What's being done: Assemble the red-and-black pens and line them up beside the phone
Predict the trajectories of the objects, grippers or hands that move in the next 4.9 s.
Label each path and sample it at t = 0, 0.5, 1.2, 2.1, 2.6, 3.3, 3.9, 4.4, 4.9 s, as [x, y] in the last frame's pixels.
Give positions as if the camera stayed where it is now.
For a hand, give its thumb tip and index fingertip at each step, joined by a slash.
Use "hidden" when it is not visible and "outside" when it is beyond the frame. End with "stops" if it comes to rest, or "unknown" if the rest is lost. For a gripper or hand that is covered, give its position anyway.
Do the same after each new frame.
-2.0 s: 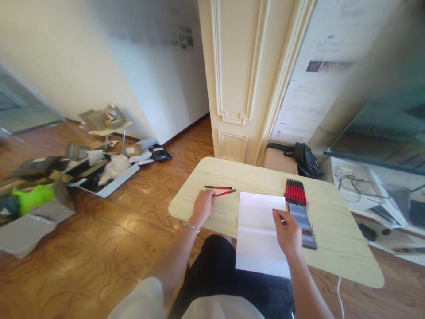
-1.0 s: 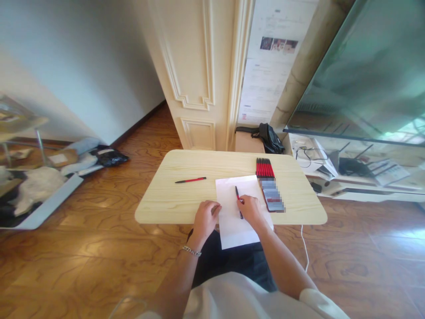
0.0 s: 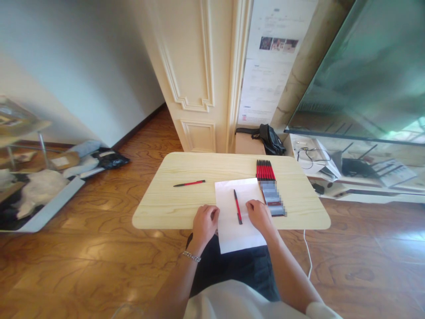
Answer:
red-and-black pen (red barrel): [238, 207] [239, 205] [232, 216] [234, 222] [236, 225] [235, 226] [234, 226] [234, 226] [231, 234]
left hand: [218, 211]/[219, 212] [218, 211]/[220, 212] [236, 208]/[237, 212] [238, 213]/[238, 217] [238, 213]/[241, 215] [237, 215]/[239, 213] [238, 215]/[239, 211] [238, 215]/[239, 210] [236, 220]/[237, 216]
right hand: [249, 203]/[247, 207] [234, 198]/[239, 199] [236, 201]/[231, 201] [241, 195]/[234, 197] [237, 198]/[235, 200] [237, 199]/[234, 199] [236, 200]/[234, 200] [237, 201]/[233, 199] [241, 186]/[238, 185]

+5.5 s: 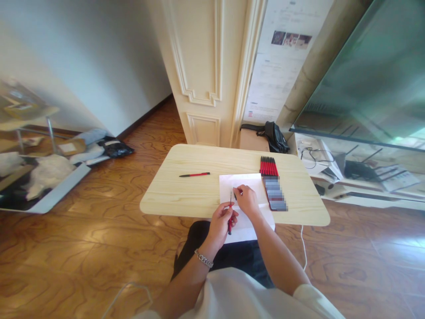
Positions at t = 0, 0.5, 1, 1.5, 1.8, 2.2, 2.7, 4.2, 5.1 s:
red-and-black pen (red barrel): [230, 222] [234, 223] [232, 222] [237, 223] [234, 223] [237, 221] [241, 222] [255, 197] [256, 194]
thin pen ink refill: [231, 197] [237, 201] [235, 198] [250, 188] [245, 188] [238, 191] stops
left hand: [233, 208]/[234, 204] [237, 211]/[239, 209] [236, 210]/[238, 207] [241, 211]/[242, 208] [238, 210]/[240, 206] [241, 206]/[241, 200] [245, 207]/[243, 200] [243, 205]/[240, 198] [230, 211]/[232, 207]
right hand: [236, 189]/[236, 193] [241, 187]/[242, 193] [241, 192]/[243, 196] [249, 187]/[247, 190] [244, 191]/[246, 194] [245, 196]/[241, 199] [245, 204]/[239, 205] [256, 198]/[256, 196] [262, 202]/[258, 201]

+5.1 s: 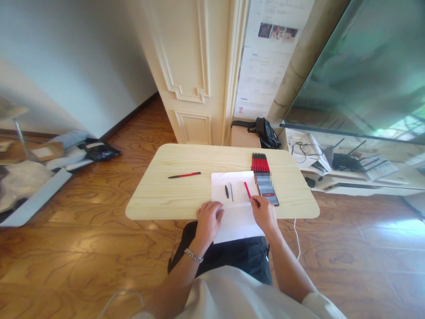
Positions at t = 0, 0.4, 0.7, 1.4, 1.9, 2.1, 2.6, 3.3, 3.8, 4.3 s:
red-and-black pen (red barrel): [248, 192] [246, 192] [245, 188] [228, 204] [224, 204] [224, 205] [228, 206] [227, 208] [222, 208] [221, 208]
left hand: [222, 211]/[224, 207] [219, 209]/[220, 205] [221, 211]/[223, 207] [231, 203]/[232, 196] [230, 205]/[230, 199] [229, 204]/[230, 198] [233, 206]/[235, 200] [232, 209]/[234, 203] [228, 208]/[229, 202] [227, 207]/[229, 201]
right hand: [254, 199]/[251, 199] [251, 193]/[249, 192] [244, 189]/[247, 189] [232, 204]/[227, 203] [242, 191]/[242, 192] [239, 191]/[238, 190] [237, 197]/[235, 194] [235, 205]/[232, 203] [231, 188]/[233, 191] [239, 189]/[237, 187]

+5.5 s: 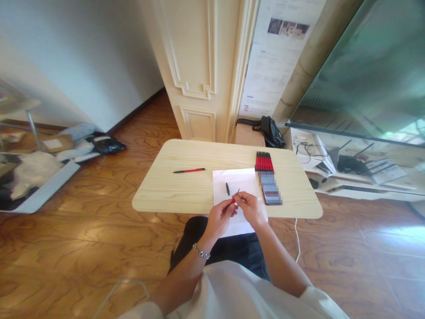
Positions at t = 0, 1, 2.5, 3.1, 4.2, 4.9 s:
red-and-black pen (red barrel): [229, 205] [220, 202] [227, 203] stops
black pen grip tip: [228, 189] [228, 189] [228, 189] [228, 189] [240, 179] [231, 191]
thin pen ink refill: [237, 193] [225, 190] [235, 191] [233, 194] [232, 192] hidden
left hand: [235, 205]/[238, 202] [225, 202]/[226, 198] [233, 205]/[233, 199] stops
right hand: [237, 197]/[234, 198] [231, 186]/[231, 185] [241, 181]/[238, 179] [236, 190]/[235, 189] [243, 176]/[242, 174] [234, 188]/[233, 184]

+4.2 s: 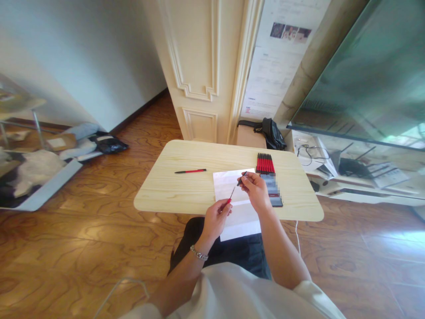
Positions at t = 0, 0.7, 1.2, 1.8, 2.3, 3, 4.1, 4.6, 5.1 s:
red-and-black pen (red barrel): [226, 205] [226, 203] [230, 206] [229, 204] [232, 208] [233, 206] [233, 208] [227, 195] [252, 190]
black pen grip tip: [241, 180] [232, 191] hidden hidden hidden hidden hidden hidden hidden
left hand: [231, 206]/[232, 201] [231, 204]/[233, 201] [233, 205]/[237, 206] [235, 205]/[234, 205] [237, 206]/[236, 206] [237, 207]/[237, 208] [237, 208]/[236, 209] [226, 194]/[225, 193] [229, 200]/[229, 197]
right hand: [244, 177]/[243, 175] [235, 189]/[234, 185] [237, 192]/[235, 189] [233, 195]/[236, 201] [236, 192]/[237, 194] [237, 192]/[236, 195] [236, 194]/[234, 197] [236, 201]/[236, 197] [266, 177]/[260, 179]

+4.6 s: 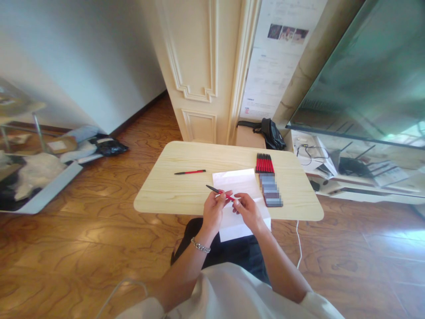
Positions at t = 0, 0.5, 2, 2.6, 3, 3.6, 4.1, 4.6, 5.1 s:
red-and-black pen (red barrel): [226, 196] [252, 190] [237, 174] [232, 175] [234, 174] [255, 181] [258, 185] [257, 184] [248, 192]
left hand: [226, 194]/[225, 194] [229, 200]/[229, 198] [221, 190]/[221, 182] [222, 190]/[222, 181] [221, 190]/[221, 181] [221, 190]/[222, 183] [217, 189]/[219, 184] [222, 193]/[223, 189] [245, 194]/[248, 194]
right hand: [236, 201]/[235, 197] [265, 177]/[260, 179] [228, 171]/[229, 172] [225, 175]/[224, 176] [225, 173]/[225, 175] [270, 170]/[256, 177] [272, 173]/[262, 180] [273, 173]/[264, 178] [264, 195]/[261, 196]

